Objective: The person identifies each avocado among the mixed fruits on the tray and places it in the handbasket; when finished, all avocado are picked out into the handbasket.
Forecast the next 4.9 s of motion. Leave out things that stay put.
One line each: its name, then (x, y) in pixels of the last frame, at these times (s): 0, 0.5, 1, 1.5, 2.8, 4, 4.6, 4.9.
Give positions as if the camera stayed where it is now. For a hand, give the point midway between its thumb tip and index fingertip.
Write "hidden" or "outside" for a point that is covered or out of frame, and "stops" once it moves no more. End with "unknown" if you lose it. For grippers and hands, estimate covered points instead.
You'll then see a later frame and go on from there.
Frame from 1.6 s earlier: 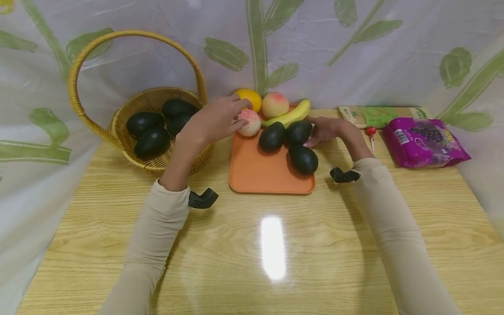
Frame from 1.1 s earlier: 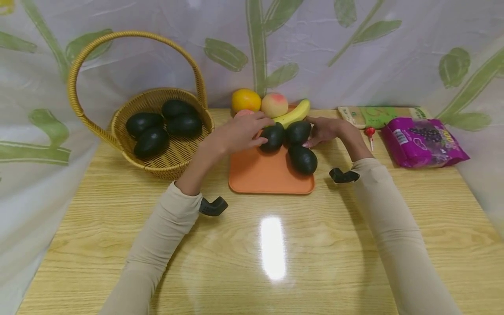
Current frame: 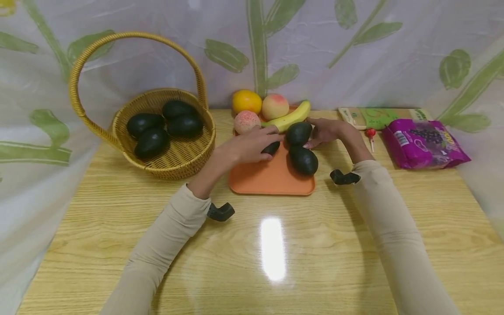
dark green avocado: (269, 145) (269, 148) (262, 135) (238, 112) (171, 96) (164, 155) stops
left hand: (273, 149) (269, 152) (263, 139) (243, 115) (181, 99) (174, 154) (173, 152) (172, 150)

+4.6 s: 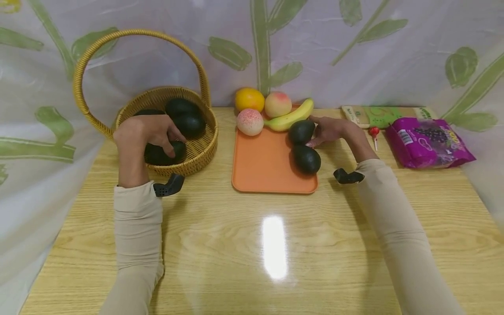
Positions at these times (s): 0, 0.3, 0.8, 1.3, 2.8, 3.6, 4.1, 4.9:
dark green avocado: (306, 159) (306, 159) (306, 159) (306, 159) (301, 162) (294, 167) (293, 161) (263, 117)
left hand: (176, 150) (175, 148) (183, 132) (226, 127) (298, 172) (290, 168) (293, 162) (266, 120)

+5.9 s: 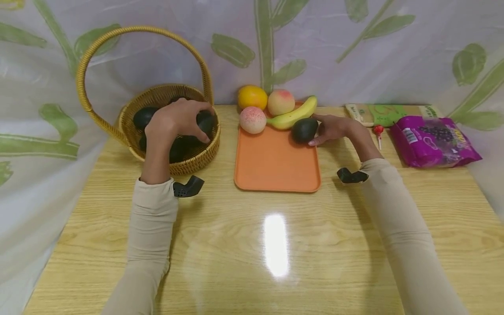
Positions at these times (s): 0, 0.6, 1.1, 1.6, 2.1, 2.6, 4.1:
dark green avocado: (204, 123) (202, 138) (201, 140) stops
left hand: (208, 129) (206, 135) (207, 133) (244, 134) (295, 145) stops

